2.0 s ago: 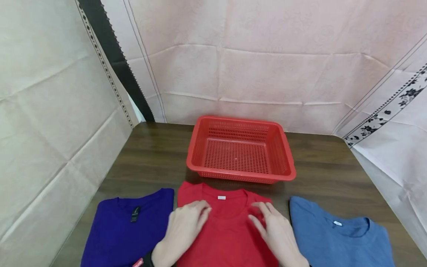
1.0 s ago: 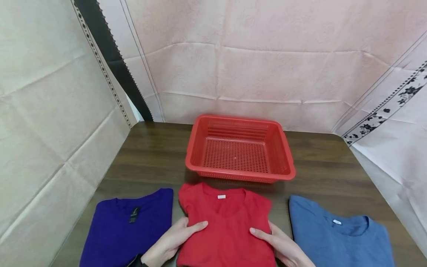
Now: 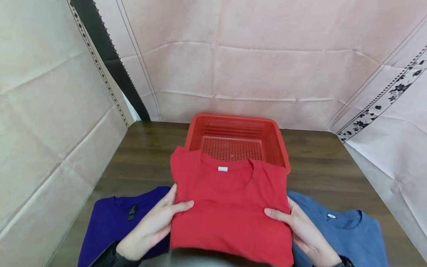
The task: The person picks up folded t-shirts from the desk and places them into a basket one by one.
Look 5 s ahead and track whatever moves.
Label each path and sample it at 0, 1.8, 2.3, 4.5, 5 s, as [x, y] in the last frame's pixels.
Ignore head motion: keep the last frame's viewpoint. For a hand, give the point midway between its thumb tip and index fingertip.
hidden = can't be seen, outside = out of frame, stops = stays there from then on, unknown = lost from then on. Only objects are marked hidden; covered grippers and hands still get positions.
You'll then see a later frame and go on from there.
folded red t-shirt: [231, 208] [236, 152] [237, 135] stops
folded purple t-shirt: [123, 230] [123, 230] [123, 230] [141, 220] [152, 206]
left hand: [186, 190] [213, 139] [214, 162] [119, 224] [129, 203]
right hand: [264, 201] [255, 147] [250, 166] [160, 212] [175, 194]

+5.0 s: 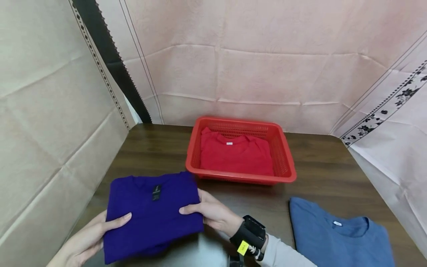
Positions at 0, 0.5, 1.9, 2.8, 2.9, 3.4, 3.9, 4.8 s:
folded purple t-shirt: [154, 214] [181, 180] [241, 158] stops
folded steel-blue t-shirt: [342, 244] [342, 244] [342, 244] [342, 244] [342, 244] [342, 244] [342, 244] [359, 252]
left hand: [130, 209] [159, 174] [221, 146] [244, 161] [254, 173] [277, 229] [299, 237] [309, 219]
right hand: [177, 201] [206, 171] [258, 150] [266, 164] [282, 171] unknown

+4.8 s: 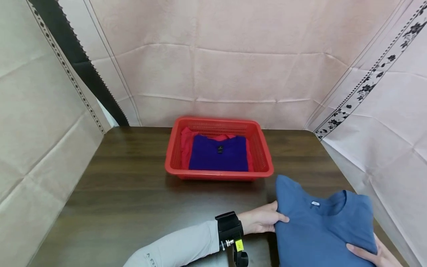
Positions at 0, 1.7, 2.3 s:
folded steel-blue t-shirt: [324, 234] [218, 147] [217, 154]
left hand: [287, 211] [193, 131] [195, 135]
right hand: [353, 229] [242, 139] [238, 152]

